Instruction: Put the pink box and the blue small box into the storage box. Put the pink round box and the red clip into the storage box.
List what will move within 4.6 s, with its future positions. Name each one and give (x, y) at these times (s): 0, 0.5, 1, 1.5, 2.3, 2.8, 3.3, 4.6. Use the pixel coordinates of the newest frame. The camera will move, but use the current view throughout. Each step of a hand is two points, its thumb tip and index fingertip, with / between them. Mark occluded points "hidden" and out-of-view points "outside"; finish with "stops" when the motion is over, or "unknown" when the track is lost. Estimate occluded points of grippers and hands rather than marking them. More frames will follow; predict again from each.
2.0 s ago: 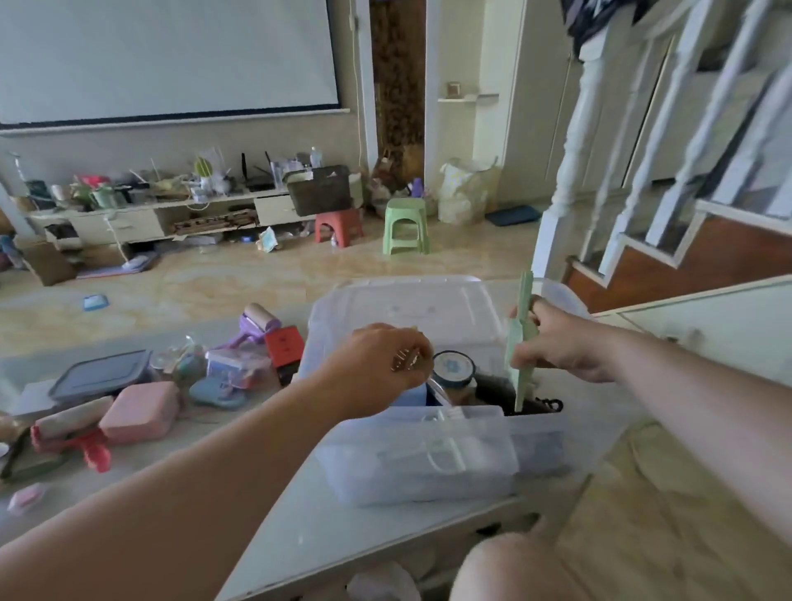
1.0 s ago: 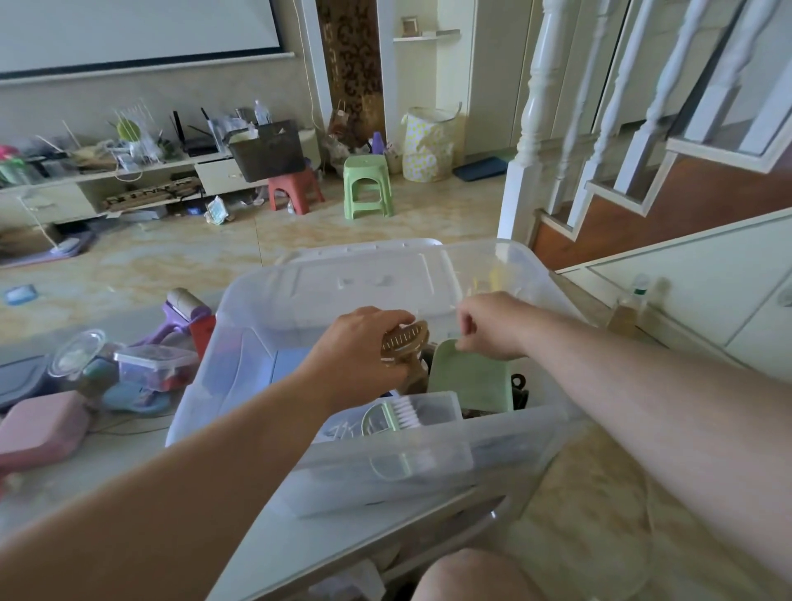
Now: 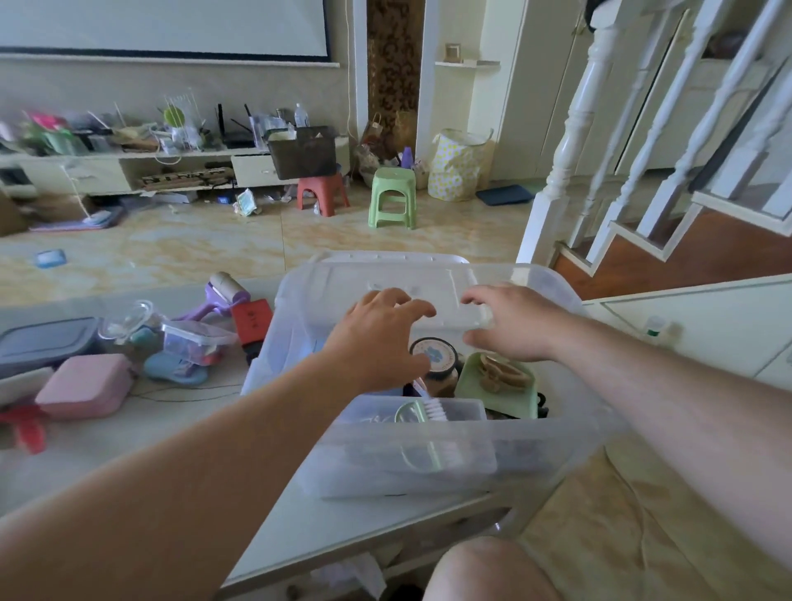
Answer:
pink rectangular box: (85, 384) (85, 384) (85, 384) (85, 385) (114, 326) (358, 372) (334, 424) (330, 432)
small clear box of clips with bluish lid: (198, 341) (198, 341) (198, 341) (166, 349) (187, 266) (446, 340) (387, 333) hidden
left hand: (426, 355)/(434, 308) (83, 454)/(91, 409) (96, 384)/(71, 356) (120, 402)/(81, 388) (94, 362)/(122, 318) (344, 402)/(394, 344) (336, 421)/(377, 377) outside
right hand: (463, 336)/(461, 302) (140, 350)/(135, 296) (164, 369)/(178, 318) (152, 383)/(166, 359) (156, 314)/(198, 251) (444, 368)/(454, 326) (393, 364)/(396, 323) (80, 364)/(67, 334)

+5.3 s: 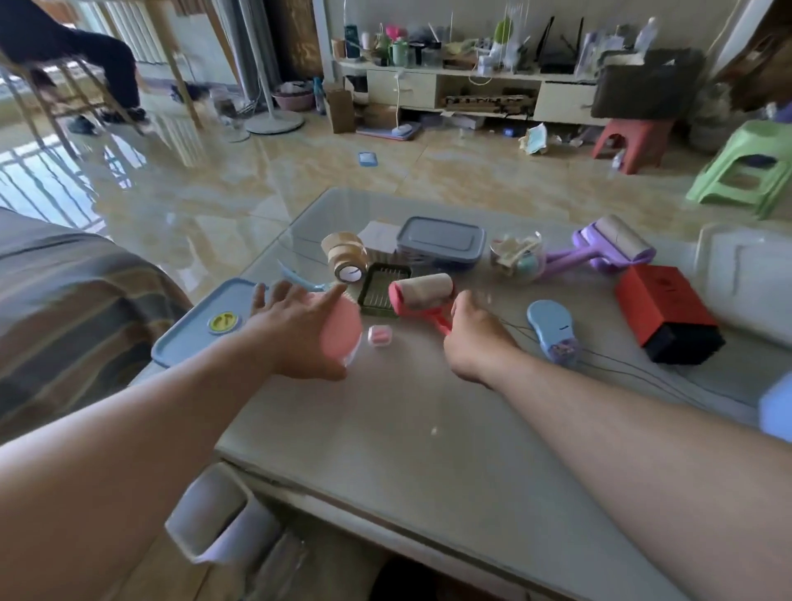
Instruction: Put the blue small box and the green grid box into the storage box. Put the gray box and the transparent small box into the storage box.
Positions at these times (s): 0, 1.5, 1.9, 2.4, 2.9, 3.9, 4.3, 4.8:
round pink box with clear lid: (332, 330) outside outside outside outside hidden hidden outside
red lint roller: (424, 299) outside outside stops
small blue oval box: (553, 330) (553, 330) (553, 330) (553, 330) (553, 330) (553, 330) (548, 323) (535, 401)
dark green grid soap box: (384, 288) (384, 288) (384, 288) (384, 288) (384, 288) (384, 288) (384, 288) (442, 363)
left hand: (352, 371)/(345, 280) outside outside outside outside (413, 379)/(411, 325) (417, 320)/(398, 284) (443, 404)/(434, 384)
right hand: (458, 333)/(459, 320) outside outside outside outside (550, 357)/(558, 313) (530, 340)/(543, 316) (565, 432)/(543, 387)

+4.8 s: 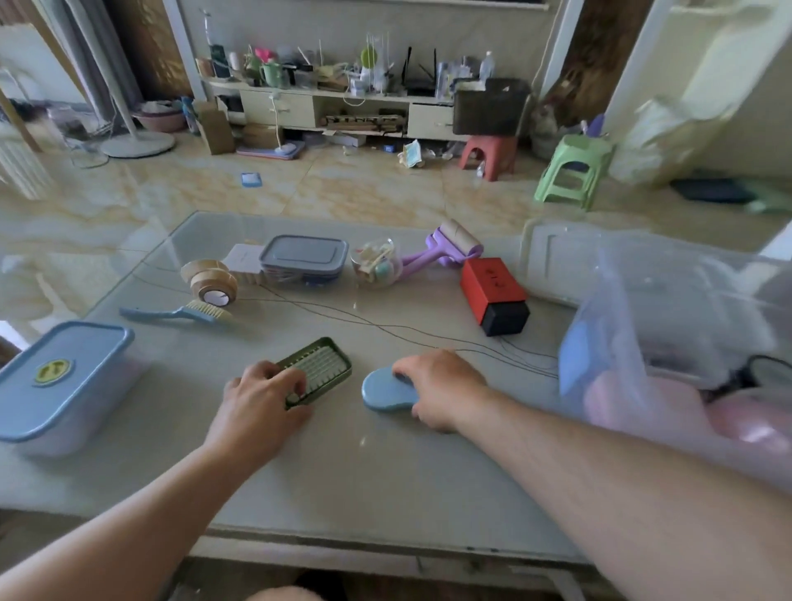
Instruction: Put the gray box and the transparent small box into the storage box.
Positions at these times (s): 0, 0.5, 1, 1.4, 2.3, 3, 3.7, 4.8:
small blue oval box: (392, 388) (459, 404) (522, 350) outside outside stops
dark green grid soap box: (311, 371) (367, 416) (409, 337) outside outside outside outside outside
left hand: (310, 408)/(301, 391) (355, 465)/(358, 394) (412, 411)/(388, 317) outside/(776, 257) outside outside outside (657, 316)/(674, 268)
right hand: (416, 410)/(396, 375) (514, 430)/(479, 381) (586, 407)/(561, 336) outside outside outside outside outside

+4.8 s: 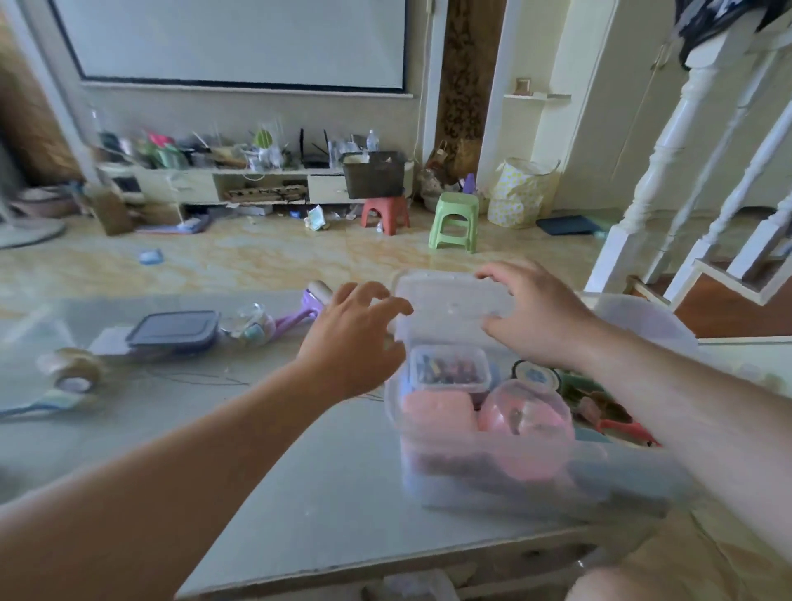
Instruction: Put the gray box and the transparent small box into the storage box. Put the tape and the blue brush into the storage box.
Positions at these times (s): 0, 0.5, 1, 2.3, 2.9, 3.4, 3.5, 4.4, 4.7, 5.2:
gray-lidded rectangular box: (173, 331) (173, 331) (173, 331) (167, 489) (171, 492) (194, 364) (298, 309) (478, 323) (481, 322) (486, 327)
small round transparent container: (247, 325) (247, 325) (247, 325) (272, 465) (267, 447) (315, 334) (414, 285) (586, 344) (577, 354) hidden
left hand: (397, 344)/(410, 307) (126, 413)/(138, 365) (174, 360)/(184, 298) (175, 538)/(186, 461) (153, 557)/(184, 457) (166, 463)/(204, 321) (270, 397)/(299, 263) (445, 348)/(473, 305) (466, 351)/(471, 308) (473, 355)/(472, 310)
right hand: (486, 324)/(475, 279) (247, 358)/(236, 332) (226, 348)/(236, 291) (272, 416)/(279, 458) (242, 499)/(285, 423) (289, 397)/(338, 277) (398, 353)/(435, 230) (594, 380)/(594, 312) (577, 388)/(585, 325) (576, 348)/(562, 317)

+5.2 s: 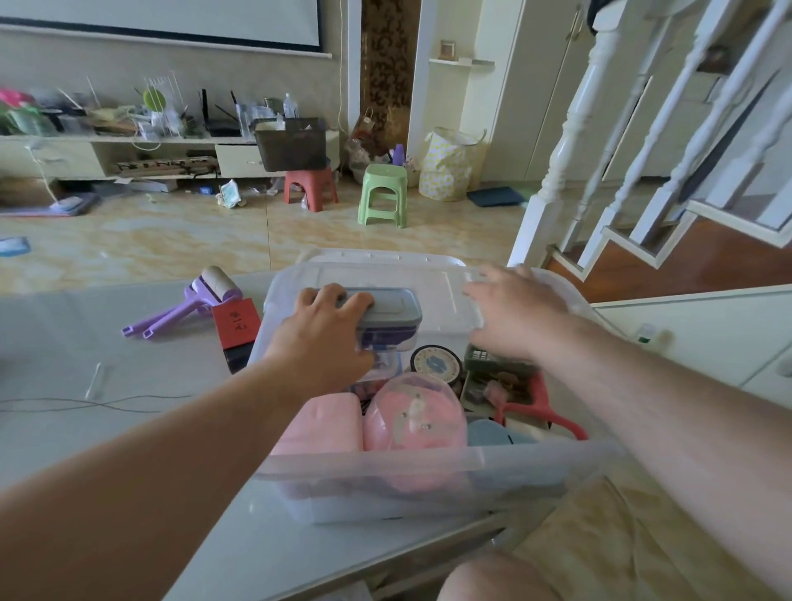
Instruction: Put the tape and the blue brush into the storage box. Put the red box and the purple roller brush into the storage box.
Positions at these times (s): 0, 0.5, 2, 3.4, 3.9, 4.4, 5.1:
small clear box of clips with bluish lid: (381, 369) (381, 369) (384, 370) (366, 373) (351, 370) stops
gray-lidded rectangular box: (375, 317) (382, 323) (418, 320) (367, 309) (348, 310) stops
left hand: (365, 349)/(365, 297) (386, 356)/(355, 302) (384, 361)/(399, 336) (355, 350)/(363, 341) (366, 350)/(367, 295) outside outside
right hand: (477, 332)/(465, 298) (401, 351)/(384, 291) (445, 346)/(441, 298) (387, 342)/(407, 310) (417, 342)/(400, 287) (173, 356)/(151, 301) outside

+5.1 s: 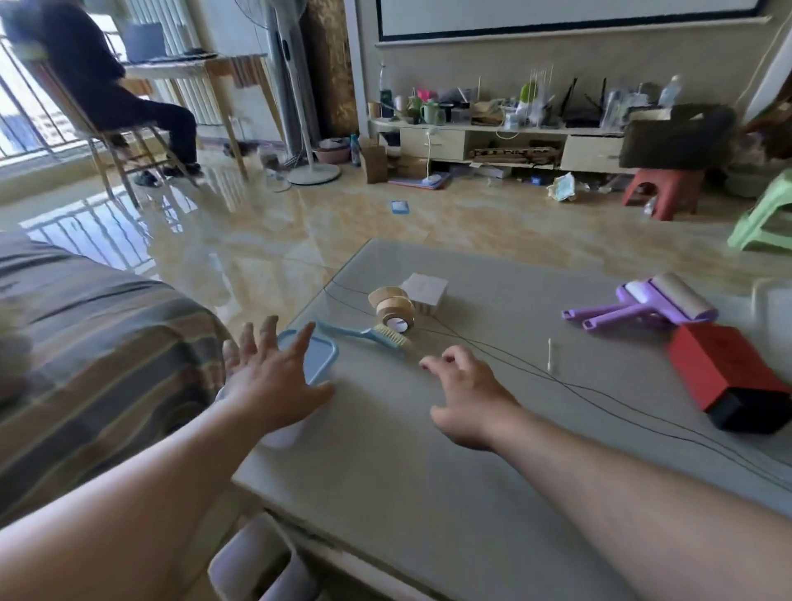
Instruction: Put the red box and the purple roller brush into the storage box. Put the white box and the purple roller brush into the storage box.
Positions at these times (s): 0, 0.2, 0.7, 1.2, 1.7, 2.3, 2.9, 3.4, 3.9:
brown tape rolls: (392, 309) (392, 309) (399, 339) (661, 303) hidden outside outside outside hidden
blue cleaning brush: (369, 335) (369, 335) (393, 360) outside hidden outside outside hidden hidden
left hand: (339, 381)/(309, 315) (384, 345)/(381, 286) (397, 331)/(407, 321) (719, 296)/(732, 280) unknown
right hand: (432, 408)/(422, 363) (412, 366)/(409, 323) (405, 367)/(414, 353) outside unknown

